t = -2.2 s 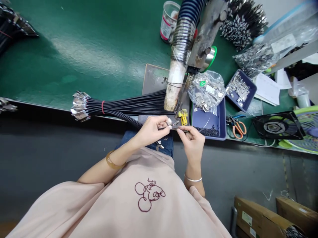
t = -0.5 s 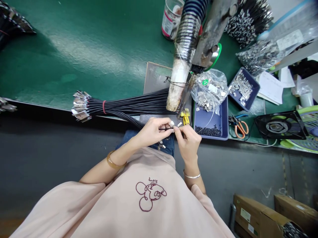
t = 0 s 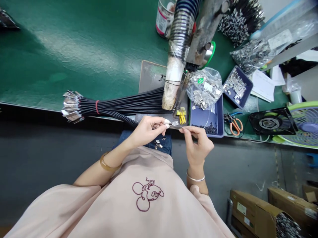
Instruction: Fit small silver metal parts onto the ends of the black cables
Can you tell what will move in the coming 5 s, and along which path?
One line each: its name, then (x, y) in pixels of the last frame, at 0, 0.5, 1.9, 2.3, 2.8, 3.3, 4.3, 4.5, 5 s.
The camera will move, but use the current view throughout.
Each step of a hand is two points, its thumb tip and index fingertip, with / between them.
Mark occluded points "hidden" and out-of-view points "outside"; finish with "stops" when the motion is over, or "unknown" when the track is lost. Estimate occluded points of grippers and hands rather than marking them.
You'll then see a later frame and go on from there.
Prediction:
thin solder wire: (211, 116) (206, 114) (208, 113) (208, 111) (207, 112) (223, 115) (213, 100) (214, 101) (205, 109)
small silver connector: (175, 123) (173, 121) (174, 123) (173, 121) (172, 123) (170, 143) hidden hidden hidden
small silver connector: hidden hidden hidden hidden hidden hidden hidden (201, 117) (176, 123)
left hand: (169, 126)/(166, 133) (170, 123)/(172, 125) (170, 124)/(170, 128) (169, 122)/(169, 126) (169, 122)/(166, 128) (167, 140)/(167, 141) (162, 120)/(163, 124) (166, 125)/(169, 127) (168, 126)/(168, 129)
right hand: (185, 130)/(185, 129) (176, 124)/(176, 127) (178, 125)/(175, 128) (177, 123)/(175, 126) (176, 124)/(174, 128) (210, 139)/(216, 136) (200, 117)/(197, 119) (201, 117)/(202, 121) (179, 130)/(178, 129)

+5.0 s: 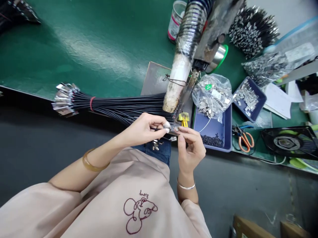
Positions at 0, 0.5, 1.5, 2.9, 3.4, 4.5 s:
left hand: (167, 131)/(167, 134) (170, 130)/(170, 132) (169, 124)/(168, 131) (170, 125)/(167, 132) (170, 123)/(169, 129) (170, 128)/(170, 131)
right hand: (179, 137)/(178, 135) (183, 139)/(182, 139) (176, 132)/(175, 134) (176, 129)/(176, 132) (177, 128)/(176, 131) (176, 130)/(175, 133)

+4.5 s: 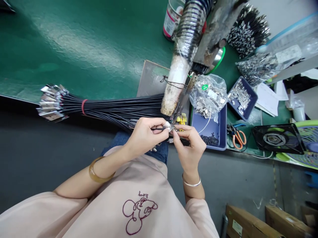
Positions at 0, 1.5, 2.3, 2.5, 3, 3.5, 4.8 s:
thin solder wire: (210, 116) (206, 128) (206, 127) (199, 132) (202, 128) (205, 125) (198, 122)
small silver connector: (172, 128) (172, 134) (170, 132) (169, 136) hidden hidden hidden
left hand: (168, 130)/(169, 134) (159, 138)/(168, 140) (156, 138)/(166, 140) (157, 140)/(164, 142) (166, 135)/(164, 142) (165, 134)/(164, 137) (165, 134)/(163, 137)
right hand: (175, 133)/(174, 136) (173, 143)/(174, 141) (169, 141)/(169, 137) (168, 141)/(166, 141) (200, 137)/(202, 138) (205, 133)/(203, 134) (176, 132)/(172, 136)

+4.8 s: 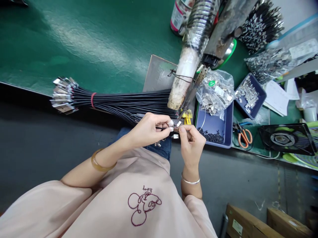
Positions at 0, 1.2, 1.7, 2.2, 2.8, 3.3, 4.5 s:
thin solder wire: (205, 118) (204, 117) (207, 116) (206, 119) (205, 113) (205, 114) (231, 125)
small silver connector: (178, 124) (178, 124) (180, 130) (179, 123) (179, 123) (179, 121) (173, 137)
left hand: (171, 129)/(169, 132) (169, 130)/(169, 133) (172, 130)/(167, 137) (173, 127)/(173, 129) (173, 123)/(174, 125) (173, 123)/(173, 128) (169, 136)/(170, 137)
right hand: (181, 127)/(177, 131) (176, 128)/(175, 133) (194, 133)/(196, 131) (180, 130)/(178, 129) (182, 126)/(182, 129) (183, 127)/(182, 128) (212, 154)/(218, 150)

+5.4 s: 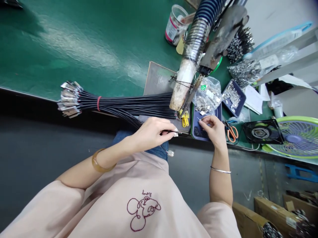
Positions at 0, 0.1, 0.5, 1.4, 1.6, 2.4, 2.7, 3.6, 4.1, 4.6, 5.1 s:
thin solder wire: (211, 110) (209, 110) (194, 113) (200, 117) (196, 113) (204, 116) stops
black cable: (127, 115) (127, 115) (126, 115) (131, 116) (130, 114) (134, 114) (131, 114) stops
small silver connector: hidden hidden (187, 128) (176, 131) (186, 124) (182, 126) (180, 126) (179, 121) (179, 121) (179, 121) (182, 123)
left hand: (174, 133)/(176, 135) (176, 131)/(175, 134) (174, 125)/(168, 136) (175, 136)/(168, 142) (174, 130)/(175, 128) (177, 128)/(175, 130) (177, 130)/(173, 133) (176, 121)/(173, 127) (177, 120)/(173, 127) (178, 119)/(174, 127) (177, 124)/(174, 131)
right hand: (199, 121)/(202, 123) (199, 121)/(201, 124) (190, 130)/(191, 132) (177, 134)/(175, 134) (192, 129)/(189, 128) (188, 131)/(189, 130) (188, 129)/(188, 129) (181, 127)/(181, 128) (180, 127)/(182, 129) (180, 127)/(181, 127) (183, 128)/(184, 128)

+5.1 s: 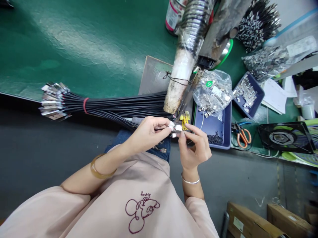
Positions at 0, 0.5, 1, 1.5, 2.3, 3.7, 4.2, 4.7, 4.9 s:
thin solder wire: (203, 119) (203, 117) (205, 119) (202, 116) (201, 117) (214, 120) (196, 116) stops
small silver connector: (178, 128) (177, 123) (176, 126) (177, 124) (174, 135) hidden hidden hidden hidden
left hand: (173, 129)/(169, 136) (172, 125)/(170, 134) (171, 128)/(170, 136) (171, 126)/(174, 132) (169, 135)/(170, 138) stops
right hand: (180, 133)/(180, 134) (178, 129)/(178, 132) (178, 132)/(179, 135) (177, 128)/(177, 132) (180, 138)/(183, 140) (214, 129)/(214, 132) (180, 129)/(176, 135) (178, 129)/(175, 136) (177, 129)/(174, 136)

